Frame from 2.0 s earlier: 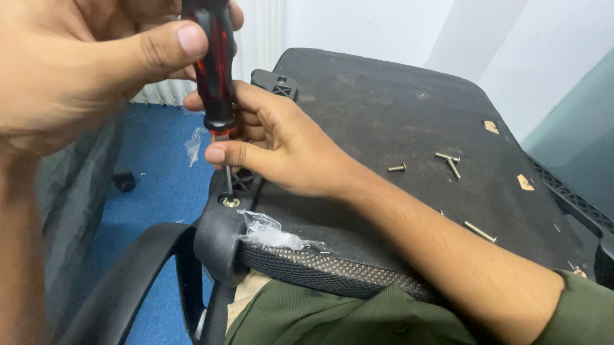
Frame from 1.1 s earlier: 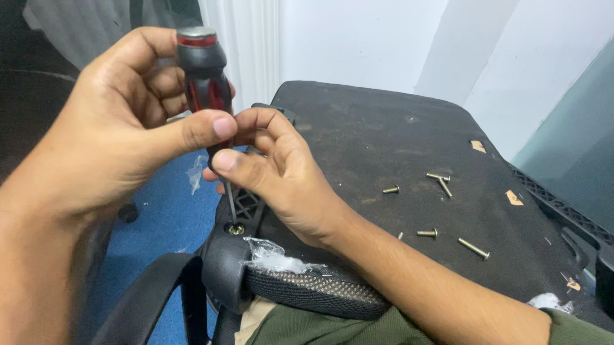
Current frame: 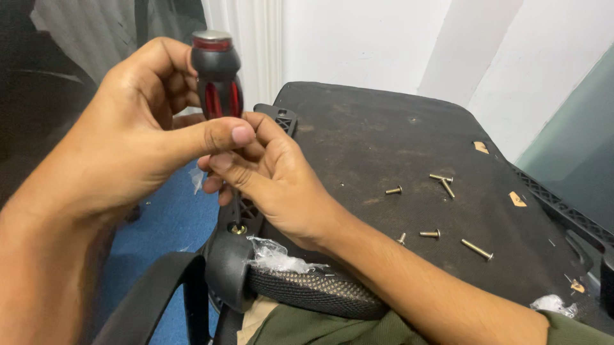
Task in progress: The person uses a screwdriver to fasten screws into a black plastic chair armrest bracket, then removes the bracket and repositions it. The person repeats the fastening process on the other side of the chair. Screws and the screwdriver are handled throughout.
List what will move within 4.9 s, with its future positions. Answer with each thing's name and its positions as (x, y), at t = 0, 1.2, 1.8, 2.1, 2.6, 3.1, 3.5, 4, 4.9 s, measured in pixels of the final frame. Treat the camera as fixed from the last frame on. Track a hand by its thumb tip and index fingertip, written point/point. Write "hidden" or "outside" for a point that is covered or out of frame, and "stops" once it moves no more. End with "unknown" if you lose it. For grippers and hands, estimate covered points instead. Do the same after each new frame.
red and black screwdriver: (224, 134) (216, 139) (223, 147) (217, 140) (204, 142) (214, 132) (208, 144) (216, 137) (212, 137)
left hand: (240, 129)/(217, 85) (236, 131)/(201, 91) (216, 119)/(240, 87) (231, 122)/(207, 84) (182, 100)/(209, 43) (254, 112)/(211, 79) (195, 100)/(223, 60) (240, 123)/(221, 86) (220, 117)/(212, 93)
right hand: (217, 157)/(211, 132) (209, 158)/(214, 127) (236, 147)/(202, 147) (216, 163)/(218, 125) (218, 152)/(191, 140) (204, 160)/(212, 126) (219, 149)/(193, 144) (218, 168)/(216, 122) (221, 156)/(209, 118)

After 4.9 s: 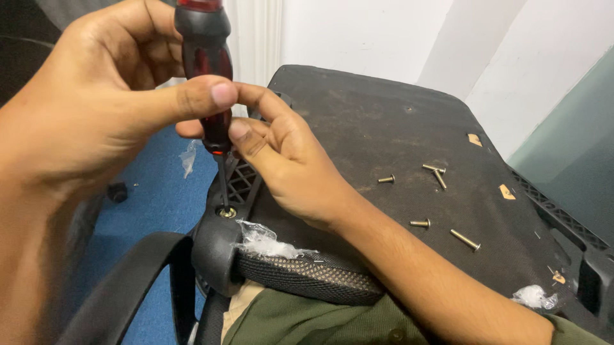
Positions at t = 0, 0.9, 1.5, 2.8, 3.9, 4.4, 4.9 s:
red and black screwdriver: (213, 107) (216, 99) (204, 99) (208, 113) (203, 108) (227, 108) (233, 109)
left hand: (223, 85)/(215, 59) (194, 51)/(227, 30) (224, 83)/(207, 54) (207, 83)/(219, 58) (232, 91)/(207, 66) (202, 92)/(217, 44) (242, 116)/(240, 77)
right hand: (223, 129)/(211, 89) (220, 112)/(197, 96) (190, 123)/(203, 88) (222, 112)/(185, 116) (208, 147)/(211, 104) (230, 132)/(205, 126) (205, 173)/(215, 130)

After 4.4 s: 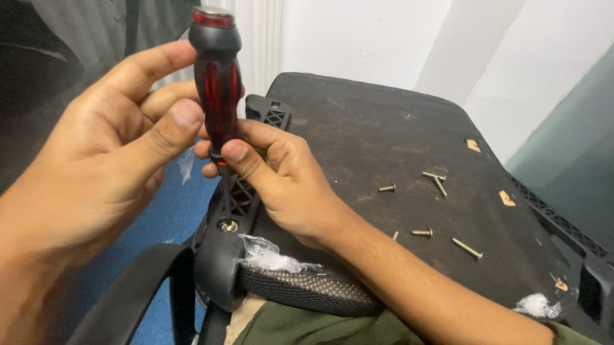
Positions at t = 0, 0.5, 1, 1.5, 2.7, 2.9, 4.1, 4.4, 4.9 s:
red and black screwdriver: (221, 123) (227, 123) (208, 122) (212, 120) (214, 118) (216, 121) (221, 108) (206, 116) (222, 117)
left hand: (196, 108)/(210, 61) (236, 131)/(233, 92) (229, 124)/(227, 91) (216, 130)/(219, 94) (220, 136)/(229, 99) (233, 138)/(208, 107) (238, 134)/(209, 109) (240, 149)/(226, 108) (230, 152)/(230, 132)
right hand: (225, 146)/(199, 140) (200, 187)/(209, 144) (212, 188)/(212, 180) (212, 187)/(201, 175) (211, 189)/(200, 180) (201, 191)/(214, 157) (175, 103)/(214, 84) (187, 106)/(189, 88) (208, 93)/(215, 77)

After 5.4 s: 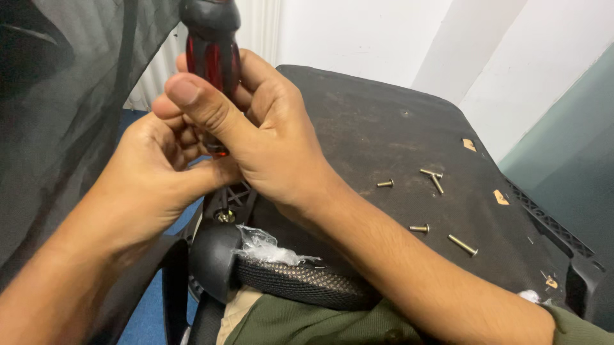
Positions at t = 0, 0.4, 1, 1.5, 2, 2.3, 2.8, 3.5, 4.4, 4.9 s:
red and black screwdriver: (216, 103) (217, 108) (210, 101) (210, 97) (208, 95) (201, 100) (198, 108) (232, 108) (199, 105) (202, 110)
left hand: (242, 163)/(241, 119) (221, 168)/(234, 158) (231, 172)/(218, 158) (227, 173)/(249, 159) (226, 175)/(237, 169) (230, 183)/(230, 172) (237, 197)/(221, 188) (231, 172)/(228, 119) (234, 71)/(186, 26) (206, 71)/(202, 34)
right hand: (186, 88)/(189, 85) (219, 87)/(183, 67) (185, 105)/(209, 78) (229, 93)/(215, 66) (182, 95)/(207, 68) (180, 92)/(208, 67) (194, 100)/(202, 69) (238, 104)/(223, 74) (186, 124)/(200, 89) (227, 104)/(193, 93)

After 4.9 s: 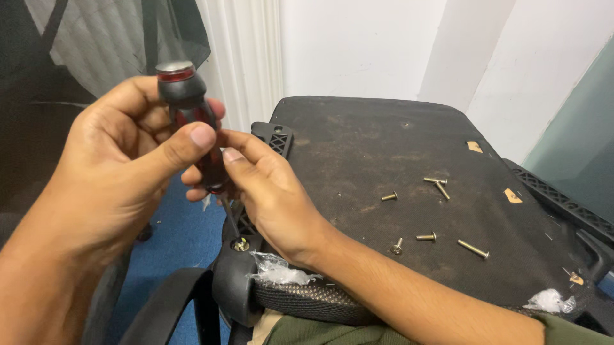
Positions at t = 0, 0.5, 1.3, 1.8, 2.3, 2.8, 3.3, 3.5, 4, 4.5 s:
red and black screwdriver: (204, 158) (196, 152) (197, 155) (202, 154) (203, 155) (204, 151) (203, 148) (208, 150) (212, 148) (217, 152)
left hand: (203, 127)/(198, 96) (190, 114)/(198, 64) (173, 106)/(202, 72) (213, 103)/(208, 79) (234, 122)/(209, 100) (183, 110)/(205, 80) (216, 109)/(209, 74) (186, 116)/(202, 82) (244, 125)/(226, 94) (232, 116)/(196, 76)
right hand: (223, 151)/(197, 144) (213, 155)/(183, 166) (223, 154)/(185, 176) (215, 171)/(208, 165) (207, 162)/(209, 147) (225, 155)/(190, 161) (212, 172)/(201, 162) (228, 158)/(194, 159) (208, 168)/(212, 144) (205, 187)/(209, 149)

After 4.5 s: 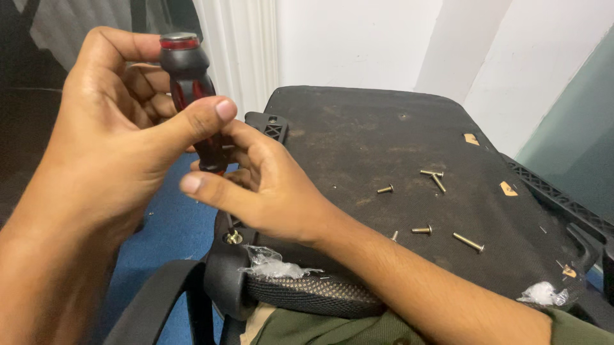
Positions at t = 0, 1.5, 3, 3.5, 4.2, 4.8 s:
red and black screwdriver: (205, 137) (204, 138) (311, 142) (315, 142) (321, 145) (327, 145)
brass screw: (234, 238) (234, 238) hidden (222, 232) (225, 231) (228, 228)
left hand: (221, 98)/(180, 53) (179, 157)/(180, 112) (237, 237)/(223, 229) (236, 239)/(205, 238) (237, 242)/(228, 221) (242, 232)/(223, 232)
right hand: (191, 174)/(196, 134) (204, 157)/(187, 137) (310, 142)/(305, 129) (318, 136)/(313, 124) (324, 138)/(321, 126) (330, 139)/(326, 128)

